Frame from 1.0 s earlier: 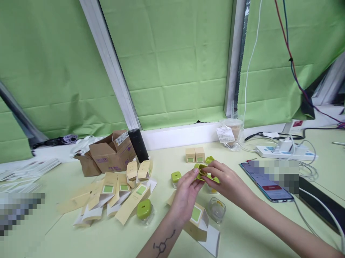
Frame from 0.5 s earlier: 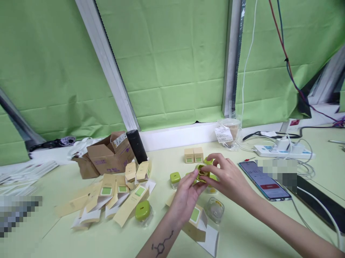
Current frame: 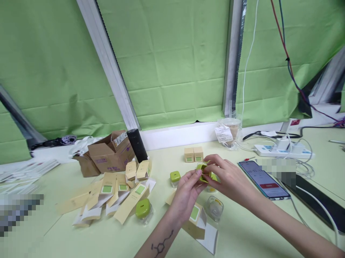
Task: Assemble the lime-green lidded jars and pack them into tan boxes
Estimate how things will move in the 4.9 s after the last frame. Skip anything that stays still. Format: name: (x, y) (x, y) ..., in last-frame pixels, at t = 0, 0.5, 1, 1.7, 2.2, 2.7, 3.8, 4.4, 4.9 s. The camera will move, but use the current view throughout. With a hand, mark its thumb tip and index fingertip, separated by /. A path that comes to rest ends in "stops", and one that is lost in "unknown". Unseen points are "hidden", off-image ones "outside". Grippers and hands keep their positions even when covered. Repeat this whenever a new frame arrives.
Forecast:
lime-green jar lid with loop: (203, 173) (205, 177) (205, 176) (200, 172) (204, 176) (206, 180) (204, 187) (212, 173) (218, 180)
left hand: (200, 171)/(205, 172) (202, 172)/(208, 176) (202, 173)/(206, 176) (194, 171)/(198, 168) (200, 174)/(203, 173) (207, 181)/(211, 180) (199, 185)/(199, 184) (202, 179)/(210, 184) (216, 207)/(215, 202)
right hand: (207, 172)/(206, 175) (212, 174)/(210, 177) (210, 173)/(209, 177) (205, 173)/(203, 170) (209, 173)/(208, 176) (210, 178)/(209, 183) (202, 199)/(197, 175) (208, 185)/(207, 162) (226, 197)/(209, 181)

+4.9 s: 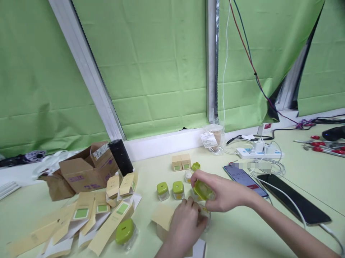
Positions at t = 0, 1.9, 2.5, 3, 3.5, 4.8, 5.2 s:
lime-green jar lid with loop: (203, 190) (200, 186) (191, 186) (193, 186) (195, 197) (196, 199) (187, 193)
white jar insert: hidden (184, 180) (180, 180) (183, 185) (185, 193) (186, 199) (182, 197)
left hand: (204, 219)/(203, 213) (189, 183)/(187, 175) (177, 179)/(181, 178) (188, 186)/(179, 187) (193, 191)/(183, 189) (193, 195)/(184, 191) (191, 204)/(185, 194)
right hand: (211, 207)/(195, 192) (197, 177)/(188, 176) (191, 192)/(183, 177) (190, 195)/(183, 176) (190, 205)/(183, 189) (194, 222)/(186, 190) (194, 202)/(184, 186)

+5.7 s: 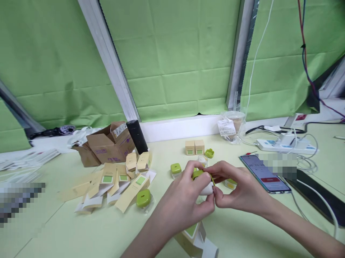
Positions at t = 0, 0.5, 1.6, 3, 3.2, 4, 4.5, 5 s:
lime-green jar lid with loop: (199, 176) (200, 171) (203, 163) (213, 187) (211, 189) (206, 192) (206, 196) (227, 149)
clear plastic jar body: (211, 199) (211, 199) (211, 199) (208, 197) (207, 198) (205, 199) (205, 203) (221, 154)
white jar insert: (206, 188) (205, 182) (203, 172) hidden hidden hidden hidden hidden
tan box with green label: (190, 237) (190, 237) (190, 237) (190, 237) (190, 237) (190, 237) (190, 226) (192, 170)
left hand: (207, 196)/(208, 192) (207, 189)/(212, 179) (208, 177)/(198, 157) (211, 211)/(210, 186) (211, 208)/(206, 181) (205, 207)/(204, 192) (184, 252)/(194, 212) (197, 180)/(189, 165)
right hand: (218, 191)/(206, 177) (216, 189)/(206, 171) (210, 177)/(204, 158) (227, 193)/(216, 187) (223, 195)/(212, 188) (215, 202)/(205, 194) (215, 211)/(205, 195) (227, 158)/(224, 145)

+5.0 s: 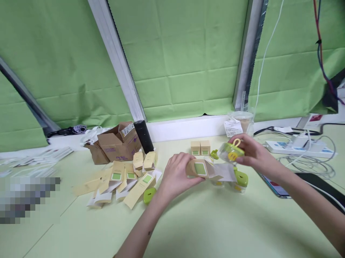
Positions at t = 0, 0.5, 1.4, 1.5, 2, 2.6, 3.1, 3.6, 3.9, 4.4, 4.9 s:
lime-green jar lid with loop: (234, 150) (237, 152) (231, 151) (236, 143) (229, 151) (222, 189) (212, 198) (212, 203) (214, 203) (214, 207) (209, 213)
clear plastic jar body: (228, 154) (232, 160) (226, 159) (229, 148) (221, 154) (215, 196) (209, 204) hidden hidden hidden hidden
tan box with green label: (199, 168) (195, 171) (207, 179) (208, 163) (201, 155) (196, 148) (189, 153) (192, 153) (190, 150) (189, 151) (192, 154)
left hand: (203, 179)/(195, 164) (187, 155)/(199, 161) (195, 157)/(207, 166) (184, 151)/(202, 157) (186, 151)/(196, 151) (190, 154)/(195, 152) (186, 152)/(198, 152) (187, 152)/(178, 143) (199, 165)/(180, 139) (198, 160)/(180, 142) (203, 162)/(184, 141)
right hand: (234, 159)/(231, 145) (238, 162)/(233, 149) (230, 162)/(230, 149) (232, 151)/(235, 141) (227, 157)/(233, 147) (231, 205)/(214, 178) (225, 208)/(199, 192) (224, 214)/(198, 196) (227, 216)/(201, 196) (228, 219)/(200, 198) (223, 226)/(196, 206)

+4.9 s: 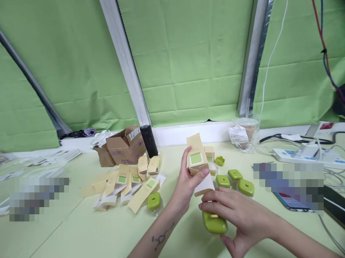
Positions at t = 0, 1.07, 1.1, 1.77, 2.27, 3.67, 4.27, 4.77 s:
lime-green jar lid with loop: (215, 221) (219, 203) (219, 202) (221, 198) (220, 196) (243, 148) (239, 173) (230, 175)
clear plastic jar body: hidden (216, 213) (216, 212) (214, 202) (213, 198) (236, 152) (231, 179) (228, 184)
tan box with green label: (197, 160) (206, 162) (207, 162) (203, 158) (204, 159) (220, 181) (226, 190) (224, 187)
left hand: (208, 168)/(189, 147) (206, 166)/(197, 151) (206, 166)/(197, 151) (200, 162)/(194, 148) (214, 179)/(194, 150) (219, 195)/(207, 159) (216, 200)/(220, 178) (224, 195)/(212, 171)
right hand: (229, 235)/(201, 213) (228, 219)/(207, 193) (228, 219)/(207, 192) (226, 205)/(210, 186) (225, 204)/(209, 184) (243, 158)/(237, 140) (249, 189)/(229, 165) (237, 189)/(221, 168)

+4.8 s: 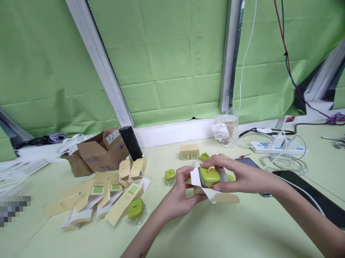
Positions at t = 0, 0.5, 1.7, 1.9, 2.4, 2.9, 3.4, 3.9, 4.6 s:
tan box with green label: (205, 186) (199, 170) (200, 176) (200, 178) (201, 178) (203, 178) (202, 177) (198, 175) (202, 147)
left hand: (205, 195)/(193, 172) (196, 183)/(191, 164) (189, 186)/(199, 171) (190, 188)/(199, 170) (191, 189)/(197, 165) (189, 189)/(207, 173) (189, 185)/(208, 180) (199, 188)/(195, 166) (176, 167)/(175, 158)
right hand: (216, 188)/(201, 168) (212, 163)/(202, 158) (210, 169)/(206, 170) (210, 170)/(207, 171) (211, 170)/(208, 171) (208, 171)/(204, 171) (212, 175)/(215, 174) (203, 190)/(192, 167) (201, 143)/(201, 139)

